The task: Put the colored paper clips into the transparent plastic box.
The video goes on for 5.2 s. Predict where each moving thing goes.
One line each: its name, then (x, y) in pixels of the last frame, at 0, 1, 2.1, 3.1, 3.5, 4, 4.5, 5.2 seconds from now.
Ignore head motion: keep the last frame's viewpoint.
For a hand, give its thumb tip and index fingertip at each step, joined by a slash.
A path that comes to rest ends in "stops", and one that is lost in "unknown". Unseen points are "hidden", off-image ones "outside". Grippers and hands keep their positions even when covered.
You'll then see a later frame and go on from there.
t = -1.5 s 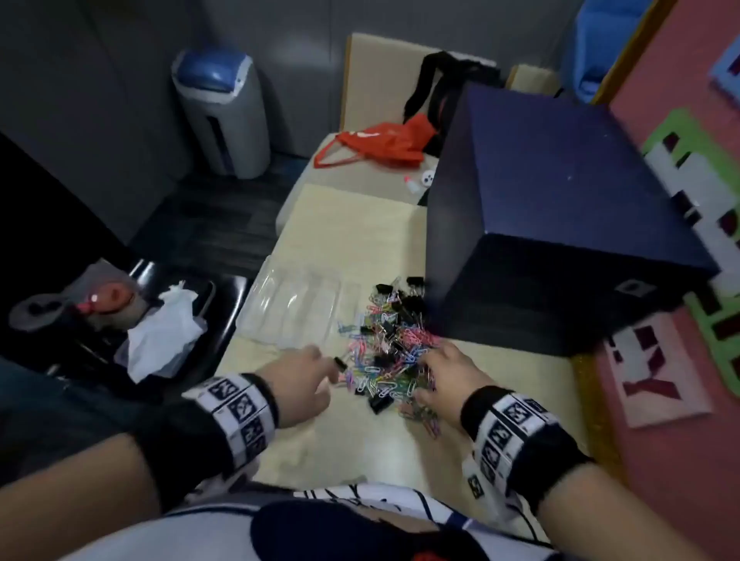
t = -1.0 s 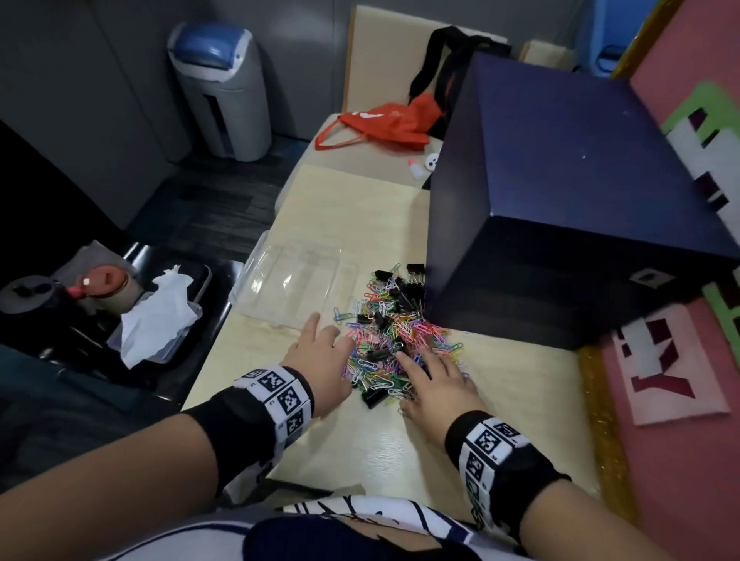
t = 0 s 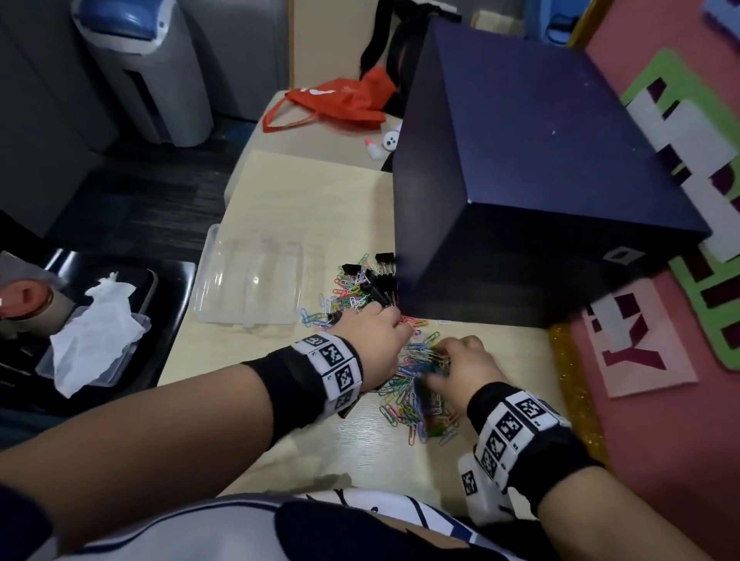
transparent plastic box: (250, 278) (250, 278) (282, 284) stops
bunch of colored paper clips: (407, 376) (395, 361) (341, 348) (405, 365) (393, 366) (380, 371) (409, 373) (386, 366)
large black binder clip: hidden hidden hidden hidden hidden hidden (461, 328) (507, 343)
left hand: (397, 355)/(405, 328) (400, 322)/(404, 311) (257, 298)/(274, 277) (380, 405)/(404, 363) (387, 380)/(393, 352) (397, 333)/(390, 314) (392, 374)/(396, 335) (378, 351)/(383, 344)
right hand: (422, 373)/(435, 342) (441, 355)/(435, 344) (356, 306)/(352, 302) (412, 436)/(437, 361) (398, 399)/(403, 340) (393, 365)/(394, 345) (471, 338)/(470, 335) (405, 376)/(401, 356)

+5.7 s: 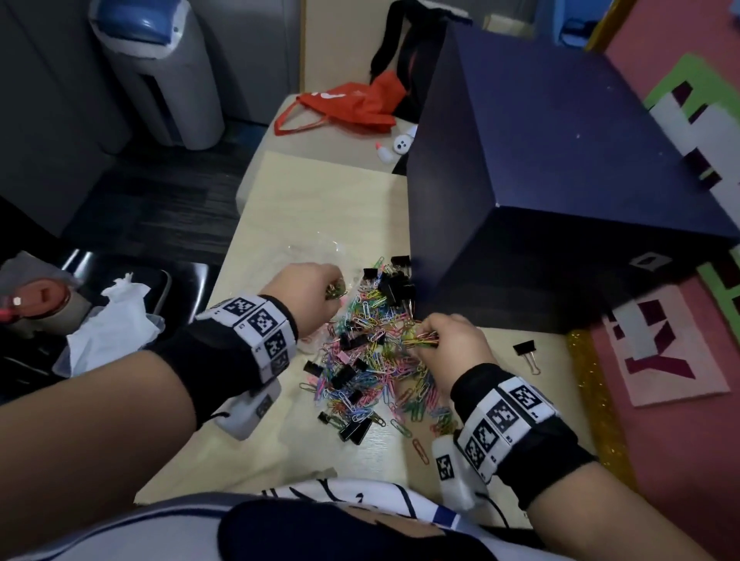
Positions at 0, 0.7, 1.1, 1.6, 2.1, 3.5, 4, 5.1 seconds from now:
bunch of colored paper clips: (379, 359) (346, 337) (364, 349) (375, 356) (421, 385) (394, 381) (370, 357) (375, 370)
left hand: (342, 297)/(342, 283) (326, 323)/(325, 303) (340, 307)/(336, 303) (360, 332)/(366, 327) (394, 374)/(403, 357) (400, 339)/(399, 334) (368, 303)/(368, 291) (337, 375)/(352, 357)
right hand: (416, 345)/(417, 333) (351, 290)/(350, 278) (404, 328)/(401, 324) (403, 375)/(394, 349) (458, 368)/(447, 341) (401, 419)/(422, 351) (424, 365)/(406, 347) (414, 366)/(393, 336)

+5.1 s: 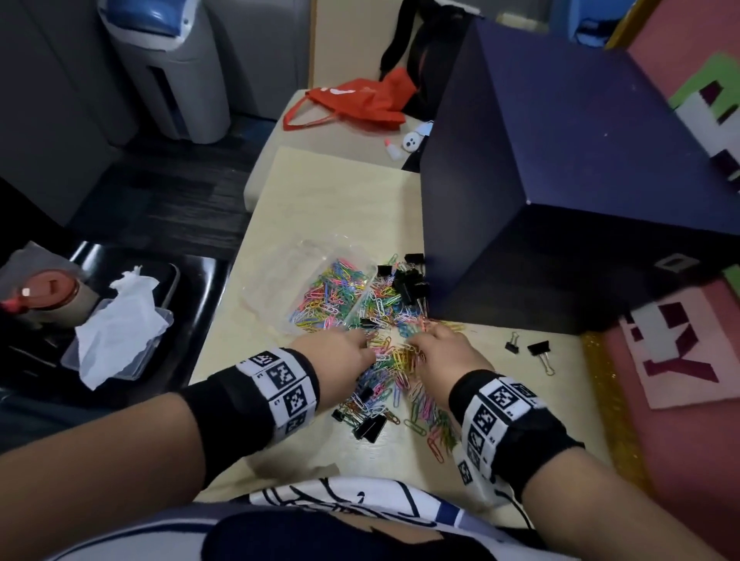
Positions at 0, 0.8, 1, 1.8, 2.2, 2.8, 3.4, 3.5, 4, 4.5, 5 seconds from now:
bunch of colored paper clips: (391, 368) (383, 371) (388, 368) (430, 381) stops
black binder clip: hidden hidden hidden hidden hidden hidden hidden hidden (378, 409) (387, 402) (474, 362)
left hand: (353, 373)/(367, 355) (352, 379)/(352, 356) (361, 373)/(363, 353) (415, 347)/(420, 338) (461, 329)/(467, 321) (412, 395)/(414, 382) (370, 410)/(383, 384) (369, 407)/(384, 381) (350, 389)/(353, 382) (354, 388)/(357, 377) (391, 367)/(392, 367)
right hand: (430, 365)/(408, 334) (388, 380)/(387, 355) (394, 377)/(390, 359) (460, 359)/(466, 375) (473, 363)/(458, 365) (515, 343)/(518, 325) (482, 382)/(471, 354) (498, 395)/(498, 368) (405, 404)/(398, 394) (384, 412)/(390, 379) (461, 364)/(486, 355)

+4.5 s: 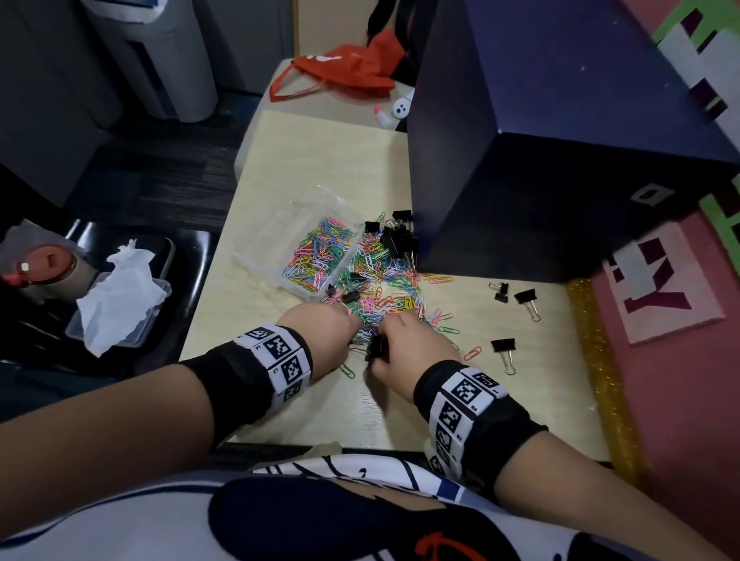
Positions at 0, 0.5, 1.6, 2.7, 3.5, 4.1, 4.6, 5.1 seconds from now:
black binder clip: (377, 347) (460, 306) (512, 309) stops
left hand: (345, 335)/(348, 326) (379, 312)/(380, 313) (377, 311)/(375, 305) (339, 303)/(341, 301) (332, 354)/(335, 343) (384, 311)/(373, 309) (444, 290)/(463, 265) (428, 309)/(448, 287)
right hand: (374, 356)/(379, 327) (447, 309)/(471, 300) (433, 380)/(448, 366) (448, 288)/(458, 278) (370, 309)/(356, 305) (414, 319)/(409, 297) (498, 299)/(486, 292) (471, 317)/(452, 293)

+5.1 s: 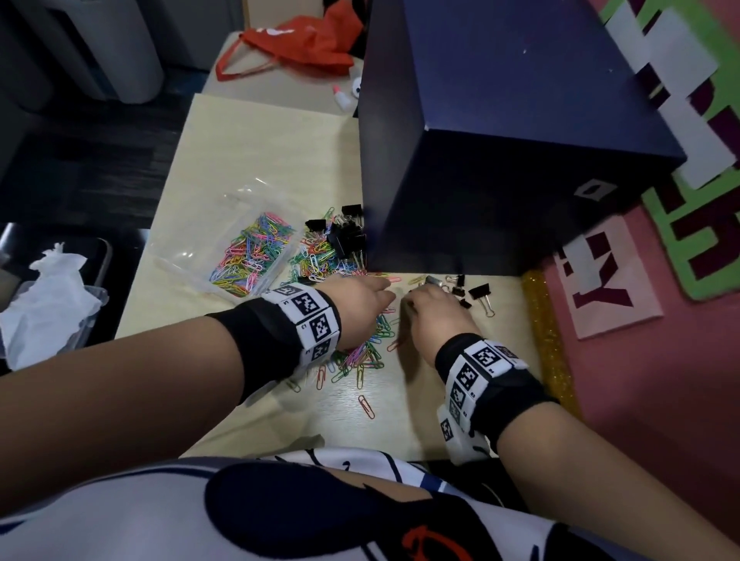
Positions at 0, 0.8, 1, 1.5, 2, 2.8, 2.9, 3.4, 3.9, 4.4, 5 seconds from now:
bunch of colored paper clips: (364, 341) (364, 341) (364, 341) (364, 341) (364, 341) (364, 341) (364, 341) (364, 341) (364, 341) (364, 341) (285, 330)
small black binder clip: hidden hidden hidden hidden (268, 301) (319, 316) (320, 315) (371, 310) (419, 305) stops
left hand: (375, 314)/(398, 287) (361, 312)/(377, 294) (334, 319)/(344, 291) (264, 329)/(262, 319) (235, 334)/(242, 329) (248, 331)/(257, 316) (254, 323)/(261, 309) (276, 316)/(279, 311) (374, 298)/(396, 279) (247, 301)/(260, 288) (252, 313)/(259, 306)
right hand: (423, 318)/(405, 292) (402, 315)/(383, 291) (386, 320)/(365, 296) (326, 292)/(296, 274) (313, 308)/(309, 294) (335, 308)/(325, 301) (322, 316)/(308, 303) (351, 309)/(347, 307) (436, 310)/(455, 277) (316, 310)/(307, 297) (305, 324)/(293, 308)

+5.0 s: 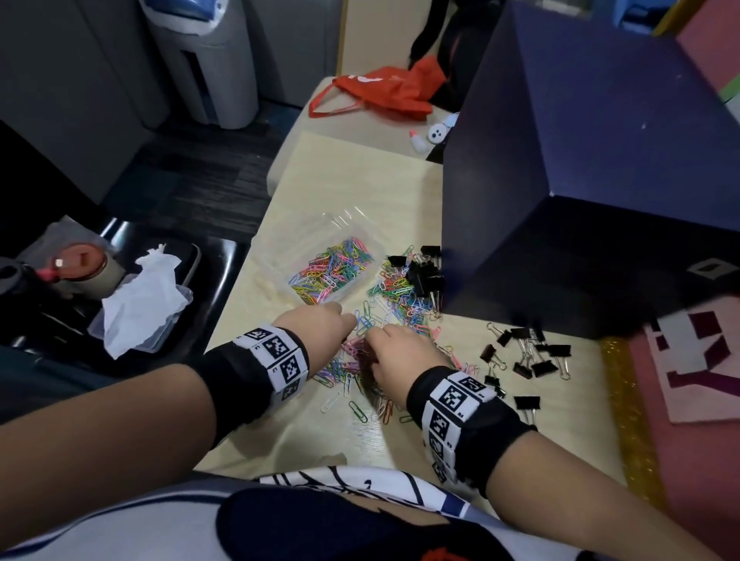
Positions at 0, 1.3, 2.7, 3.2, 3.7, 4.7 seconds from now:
transparent plastic box: (318, 259) (318, 259) (318, 259) (325, 258) (337, 270) (340, 268)
bunch of colored paper clips: (361, 359) (418, 372) (393, 377) (382, 379) (376, 384) (380, 362)
left hand: (330, 337)/(336, 330) (366, 332)/(364, 323) (360, 363)/(381, 340) (331, 310)/(327, 296) (326, 310)/(322, 304) (364, 341)/(369, 328)
right hand: (380, 356)/(369, 337) (457, 434)/(462, 435) (442, 389)/(413, 336) (422, 355)/(393, 335) (398, 354)/(375, 349) (413, 369)/(399, 344)

